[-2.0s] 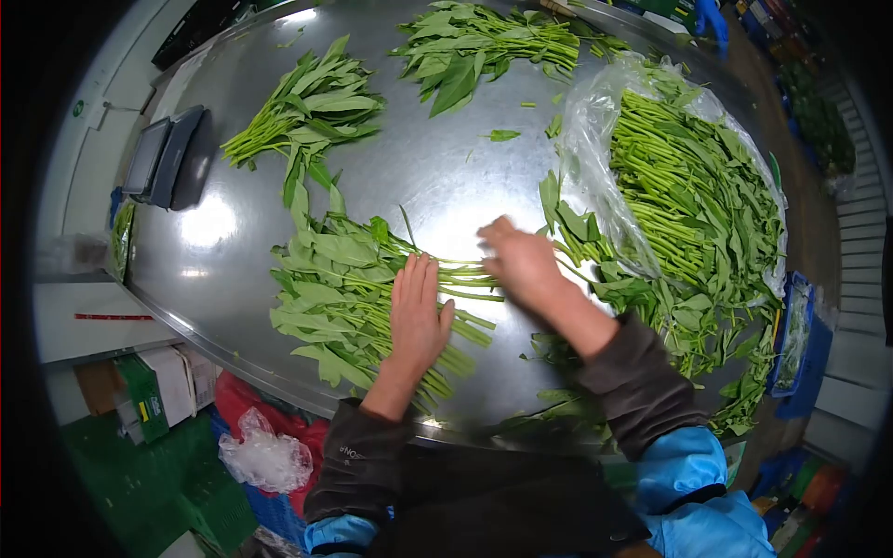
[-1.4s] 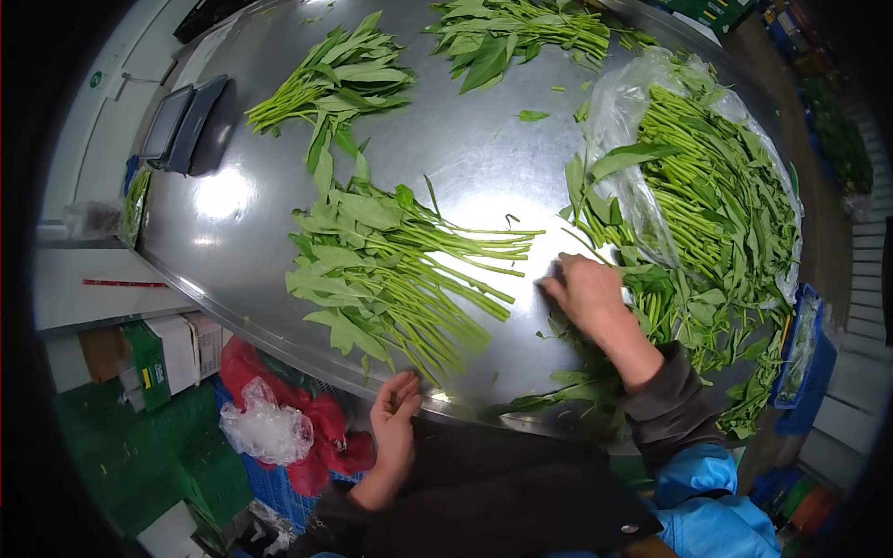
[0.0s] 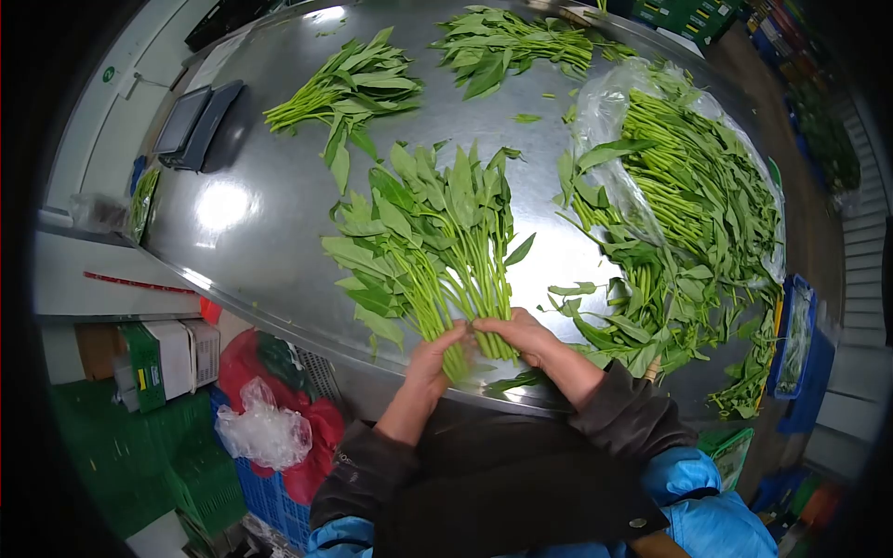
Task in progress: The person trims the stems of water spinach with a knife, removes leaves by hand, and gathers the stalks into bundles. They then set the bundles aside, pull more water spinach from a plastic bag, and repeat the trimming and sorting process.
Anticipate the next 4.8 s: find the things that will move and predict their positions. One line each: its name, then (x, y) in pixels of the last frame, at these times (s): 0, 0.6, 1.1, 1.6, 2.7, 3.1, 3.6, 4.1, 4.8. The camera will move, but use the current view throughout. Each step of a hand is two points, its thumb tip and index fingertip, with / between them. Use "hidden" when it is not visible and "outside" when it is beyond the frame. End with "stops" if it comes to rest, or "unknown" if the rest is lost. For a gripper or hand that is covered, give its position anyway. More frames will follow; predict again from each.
bunch of water spinach: (435, 258) (431, 255) (430, 255) (432, 218) (463, 259) (468, 258) (472, 264) (471, 210) (476, 265)
left hand: (458, 327)/(463, 325) (452, 328)/(451, 329) (452, 338)/(447, 331) (320, 356)/(321, 334) (483, 334)/(483, 327) (490, 328)/(490, 323) (431, 348)/(431, 342) (425, 318)/(414, 311) (484, 351)/(497, 336)
right hand: (476, 322)/(475, 326) (463, 338)/(466, 325) (461, 341)/(462, 325) (580, 298)/(570, 284) (497, 346)/(496, 340) (500, 348)/(500, 345) (561, 324)/(550, 307) (551, 287)/(541, 279) (507, 347)/(518, 334)

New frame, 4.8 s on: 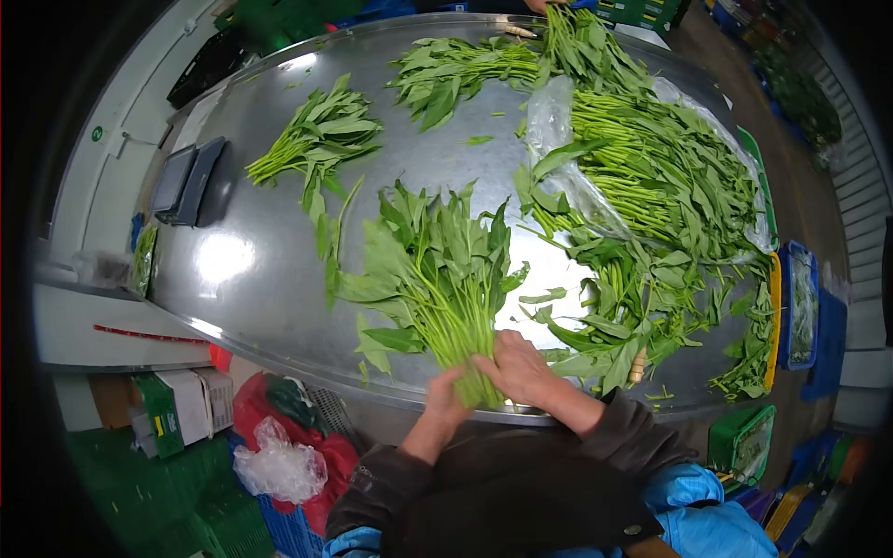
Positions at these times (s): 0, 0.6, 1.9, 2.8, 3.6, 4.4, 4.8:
bunch of water spinach: (444, 286) (442, 290) (424, 295) (417, 285) (162, 201) (253, 216) (257, 200)
few loose spinach leaves: hidden hidden hidden (326, 260) (342, 249) (398, 252) (404, 246)
left hand: (461, 366)/(474, 350) (480, 380)/(485, 353) (347, 349)/(343, 333) (344, 342)/(342, 318) (178, 289)/(182, 270) (202, 241)/(212, 235) (200, 220)/(209, 212)
right hand: (478, 358)/(490, 346) (487, 352)/(490, 354) (546, 342)/(547, 342) (348, 347)/(353, 342) (340, 274)/(342, 261) (403, 260)/(412, 259) (409, 259)/(416, 260)

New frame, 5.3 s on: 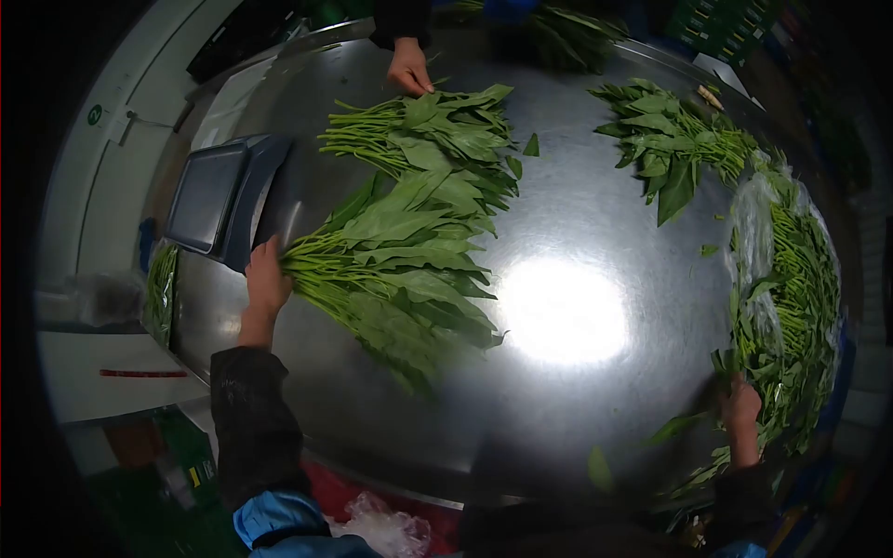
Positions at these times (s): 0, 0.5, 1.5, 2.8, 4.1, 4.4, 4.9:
left hand: (284, 275)/(278, 238) (326, 388)/(310, 367) (640, 447)/(640, 426) (763, 397)/(767, 384) (764, 236)/(743, 215) (799, 253)/(798, 233) (783, 232)/(775, 221)
right hand: (726, 395)/(735, 380) (618, 487)/(610, 474) (763, 450)/(773, 442) (790, 435)/(794, 424) (814, 225)/(810, 207) stops

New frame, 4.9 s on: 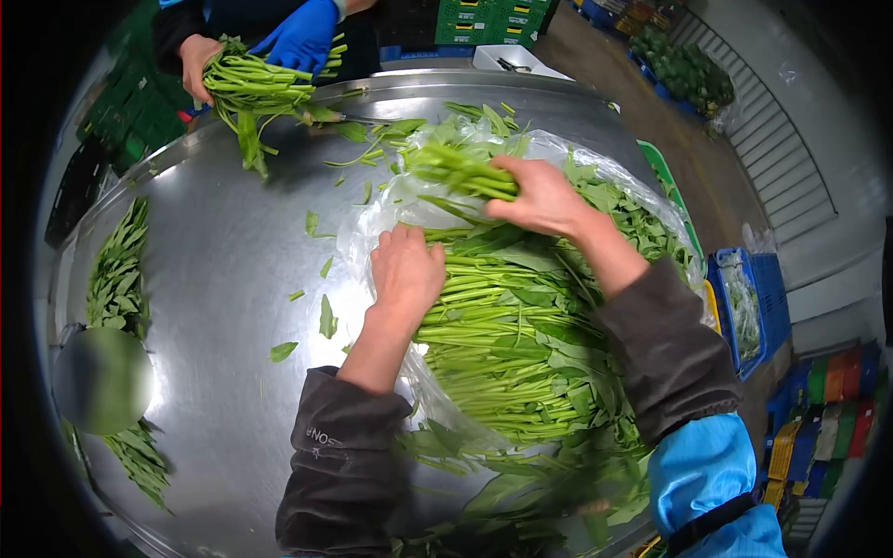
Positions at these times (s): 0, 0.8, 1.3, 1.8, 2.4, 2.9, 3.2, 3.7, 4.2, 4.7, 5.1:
bunch of water spinach: (495, 181) (511, 160) (509, 185) (534, 169) hidden outside (318, 540) (313, 545) (316, 550) (305, 552) outside
knife with wooden handle: (572, 511) (572, 511) (572, 511) (572, 511) (572, 511) (572, 511) (544, 516) outside (429, 551) outside (513, 529)
left hand: (435, 249)/(419, 237) (339, 256)/(322, 238) (459, 218)/(451, 190) (492, 275)/(475, 245) (521, 278)/(490, 217) outside (373, 556)/(325, 524) (396, 548)/(343, 504) (394, 552)/(365, 529) (391, 543)/(363, 524) outside/(256, 538)
right hand: (489, 203)/(489, 169) (507, 195)/(493, 160) (503, 221)/(479, 169) (522, 199)/(519, 150) unknown

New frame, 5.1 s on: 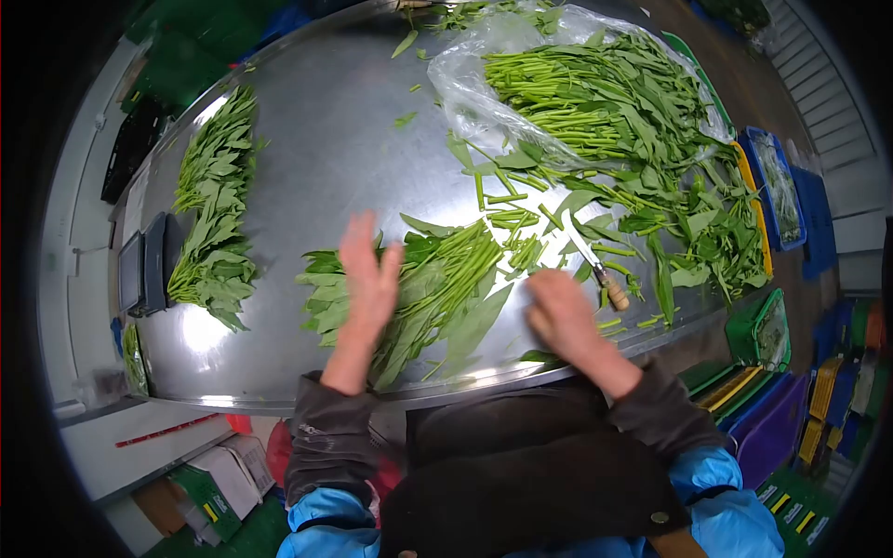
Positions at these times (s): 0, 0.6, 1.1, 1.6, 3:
bunch of water spinach: (407, 286) (389, 292) (382, 284) (385, 286) (391, 286)
handful of stripped spinach leaves: hidden (423, 246) (391, 239) (393, 244) (546, 168)
left hand: (398, 249)/(368, 215) (373, 282)/(353, 249) (404, 305)/(386, 269) (404, 304)/(389, 269) (428, 280)/(406, 250)
right hand: (536, 311)/(532, 284) (439, 285)/(438, 274) (415, 245)/(425, 215) (412, 262)/(413, 237) (559, 196)/(559, 177)

